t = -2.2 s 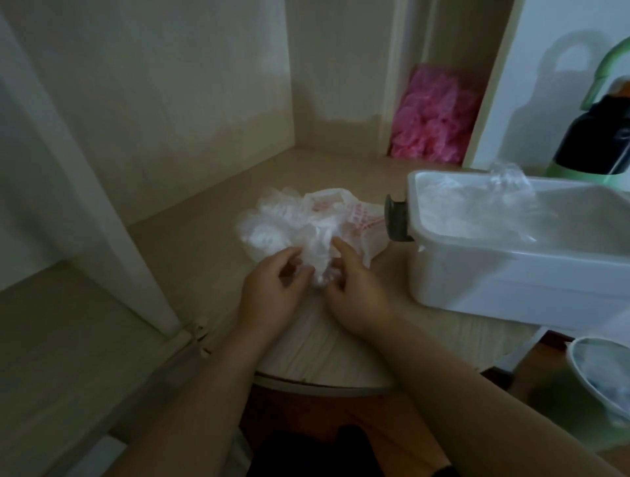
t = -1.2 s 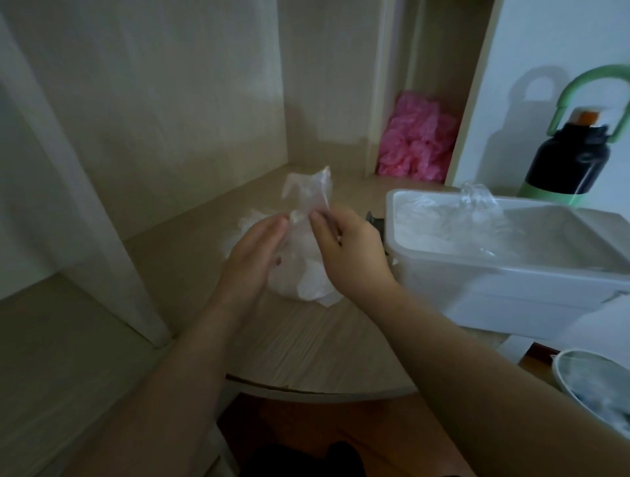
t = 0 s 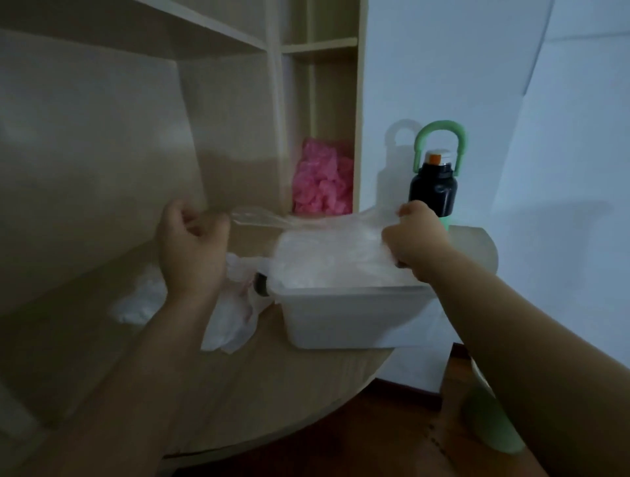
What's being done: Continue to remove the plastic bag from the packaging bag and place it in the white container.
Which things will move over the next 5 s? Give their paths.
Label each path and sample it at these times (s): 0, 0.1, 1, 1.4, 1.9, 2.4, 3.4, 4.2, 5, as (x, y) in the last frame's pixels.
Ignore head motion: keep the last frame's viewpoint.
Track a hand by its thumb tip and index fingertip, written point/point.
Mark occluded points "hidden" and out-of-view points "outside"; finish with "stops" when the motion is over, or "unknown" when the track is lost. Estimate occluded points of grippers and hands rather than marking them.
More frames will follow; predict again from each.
clear plastic glove: (325, 241) (342, 253) (354, 268) (331, 267) hidden hidden hidden hidden hidden
clear plastic glove: hidden hidden hidden hidden hidden (203, 303) (190, 305) (191, 292) (186, 273)
left hand: (220, 213)/(196, 203) (281, 219)/(283, 203) (336, 289)/(342, 288) (310, 238)/(319, 228) (174, 321)/(178, 302) (191, 326)/(190, 308) (183, 318)/(188, 319) (182, 289)/(211, 296) (147, 261)/(183, 242)
right hand: (391, 233)/(393, 206) (410, 242)/(412, 224) (369, 298)/(374, 288) (336, 244)/(350, 254) (191, 297)/(186, 281) (202, 326)/(214, 295) (190, 340)/(204, 292) (203, 298)/(205, 311) (208, 223)/(249, 199)

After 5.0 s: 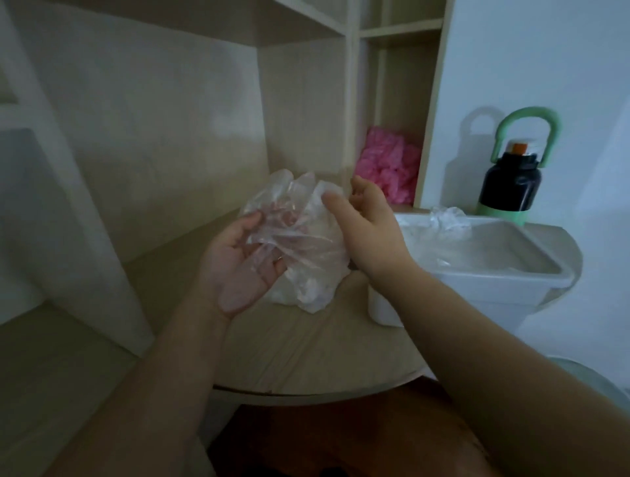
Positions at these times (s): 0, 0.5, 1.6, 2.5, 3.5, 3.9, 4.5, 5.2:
clear plastic glove: (293, 236) (361, 247) (451, 258) hidden hidden hidden hidden hidden
clear plastic glove: hidden hidden hidden hidden hidden (282, 275) (272, 287) (275, 256)
left hand: (275, 219)/(293, 208) (338, 209)/(355, 209) (438, 269)/(439, 254) (296, 248)/(300, 238) (263, 304)/(259, 308) (274, 286)/(278, 288) (281, 308)/(260, 262) (287, 288)/(264, 257)
right hand: (319, 192)/(345, 176) (414, 170)/(377, 202) (454, 236)/(455, 218) (330, 218)/(322, 211) (299, 309)/(292, 281) (289, 295)/(289, 266) (275, 300)/(283, 275) (294, 213)/(299, 223)

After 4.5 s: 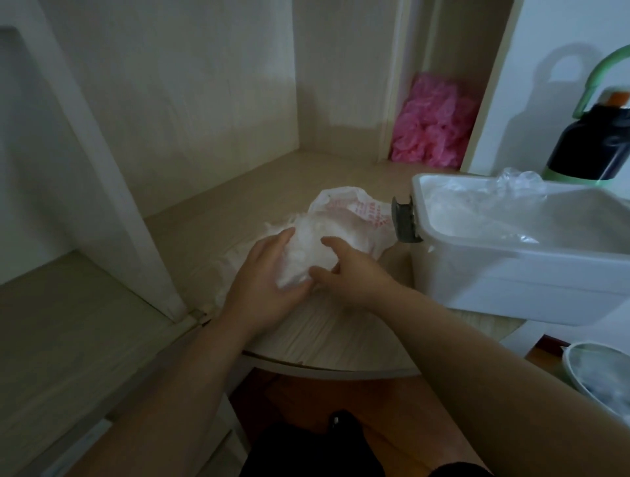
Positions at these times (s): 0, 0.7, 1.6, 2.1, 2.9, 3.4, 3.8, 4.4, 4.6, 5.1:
white plastic container: (522, 251) (522, 251) (522, 251) (522, 251) (522, 251) (544, 252) (506, 232) (496, 235) stops
clear plastic glove: (305, 251) (313, 216) (462, 162) (552, 223) (494, 226) hidden hidden hidden hidden hidden
clear plastic glove: hidden hidden hidden hidden hidden hidden hidden hidden (316, 250) (323, 235)
left hand: (314, 274)/(293, 222) (325, 254)/(299, 216) (384, 155)/(393, 160) (510, 239)/(508, 219) (492, 188)/(498, 176) (329, 249)/(332, 229) (304, 270)/(315, 251) (306, 250)/(310, 254) (310, 247)/(311, 240) (324, 219)/(309, 204)
right hand: (308, 265)/(317, 239) (339, 165)/(346, 178) (548, 135)/(563, 119) (578, 176)/outside (510, 195)/(507, 185) (398, 197)/(408, 210) (364, 209)/(361, 208) (324, 255)/(327, 220) (320, 245)/(317, 235) (341, 181)/(356, 195)

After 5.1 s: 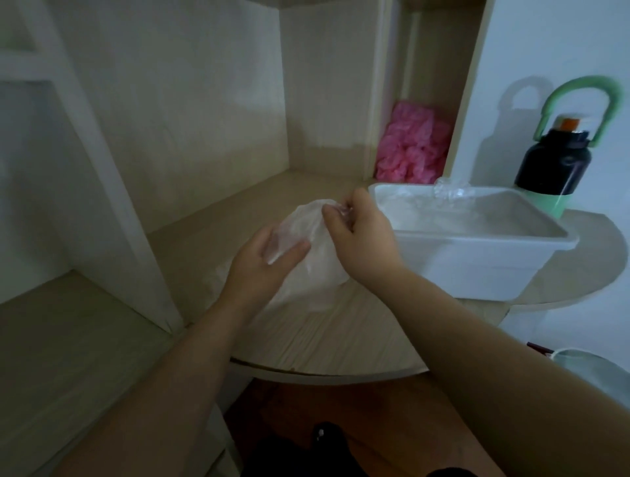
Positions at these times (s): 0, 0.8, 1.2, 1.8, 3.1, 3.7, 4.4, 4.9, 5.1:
clear plastic glove: (310, 251) (359, 231) (400, 210) (473, 219) hidden hidden hidden hidden hidden
clear plastic glove: hidden hidden hidden hidden hidden hidden (293, 261) (273, 252) (282, 235)
left hand: (310, 236)/(298, 223) (375, 199)/(378, 161) (371, 170)/(369, 162) (452, 233)/(441, 221) (310, 268)/(307, 252) (285, 290)/(286, 292) (284, 258)/(297, 256) (243, 206)/(254, 214) (307, 247)/(288, 216)
right hand: (324, 203)/(338, 214) (402, 170)/(392, 172) (462, 156)/(461, 168) (515, 182)/(522, 158) (326, 247)/(318, 237) (322, 287)/(320, 264) (293, 289)/(314, 234) (287, 236)/(290, 246) (295, 201)/(319, 225)

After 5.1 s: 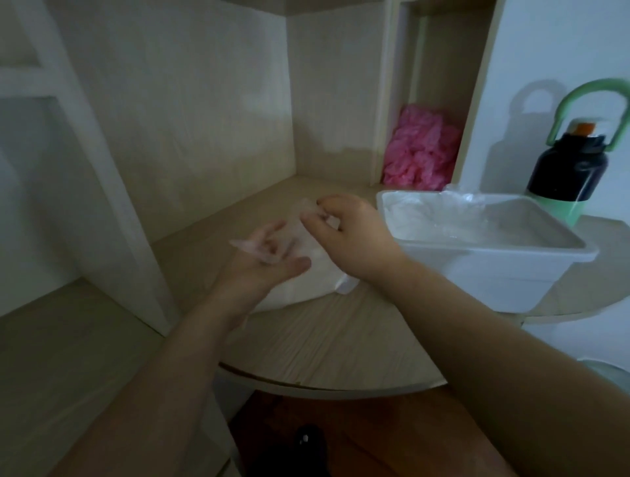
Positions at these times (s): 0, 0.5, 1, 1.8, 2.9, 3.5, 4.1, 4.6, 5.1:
clear plastic glove: (287, 246) (368, 197) (469, 220) (459, 229) hidden hidden hidden hidden hidden
clear plastic glove: hidden hidden hidden hidden hidden (305, 277) (303, 289) (300, 270) (362, 212)
left hand: (313, 258)/(293, 225) (313, 180)/(311, 181) (431, 215)/(437, 209) (454, 229)/(449, 220) (284, 290)/(274, 291) (293, 287)/(294, 286) (305, 297)/(278, 251) (308, 272)/(306, 260) (314, 188)/(319, 194)
right hand: (300, 211)/(325, 236) (433, 170)/(432, 195) (513, 190)/(534, 198) (462, 231)/(465, 200) (315, 299)/(316, 268) (315, 295)/(327, 256) (322, 291)/(326, 295) (313, 247)/(310, 254) (415, 171)/(404, 182)

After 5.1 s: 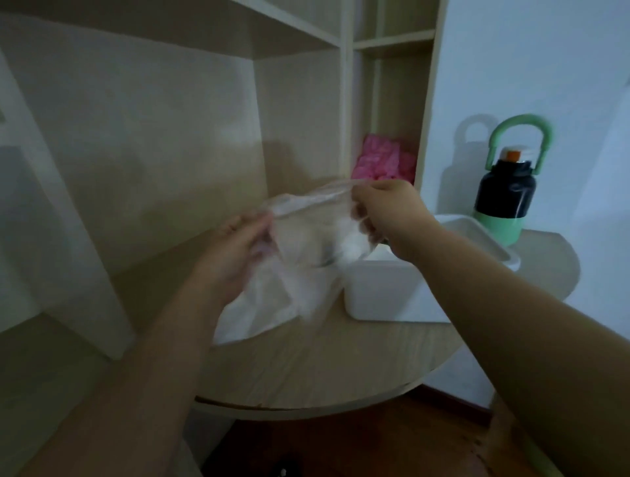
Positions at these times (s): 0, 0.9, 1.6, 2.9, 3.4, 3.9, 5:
clear plastic glove: (313, 236) (415, 244) (397, 248) hidden hidden hidden hidden
clear plastic glove: hidden hidden hidden (260, 296) (266, 298) (270, 302) (331, 204)
left hand: (269, 215)/(273, 221) (393, 227)/(382, 230) (385, 232)/(382, 221) (253, 322)/(258, 322) (264, 311)/(225, 272) (247, 306)/(250, 312) (279, 197)/(286, 202)
right hand: (358, 198)/(348, 208) (447, 200)/(453, 188) (404, 238)/(411, 220) (282, 315)/(285, 288) (292, 303)/(292, 313) (290, 303)/(300, 292) (377, 189)/(392, 209)

